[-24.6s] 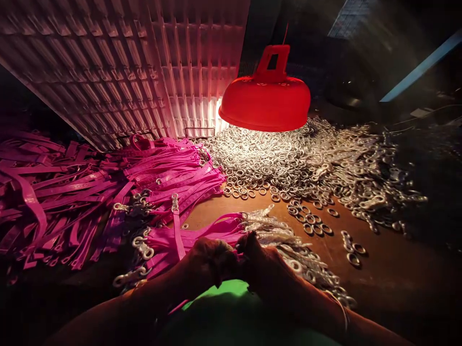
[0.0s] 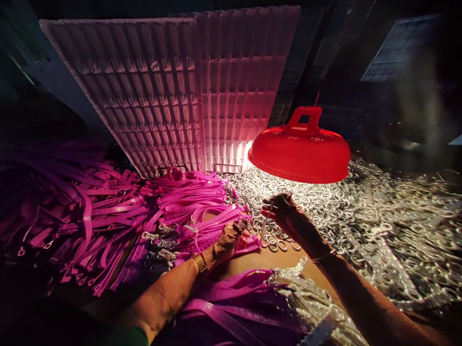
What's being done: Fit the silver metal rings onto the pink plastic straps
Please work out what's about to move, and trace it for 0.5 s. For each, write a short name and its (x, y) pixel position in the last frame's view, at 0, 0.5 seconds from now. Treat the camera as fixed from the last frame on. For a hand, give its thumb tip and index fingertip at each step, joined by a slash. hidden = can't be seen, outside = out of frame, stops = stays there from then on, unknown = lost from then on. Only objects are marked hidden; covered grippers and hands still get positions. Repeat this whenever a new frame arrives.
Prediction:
silver metal ring: (266, 207) (257, 220)
right hand: (274, 195)/(272, 198) (255, 223)/(260, 228)

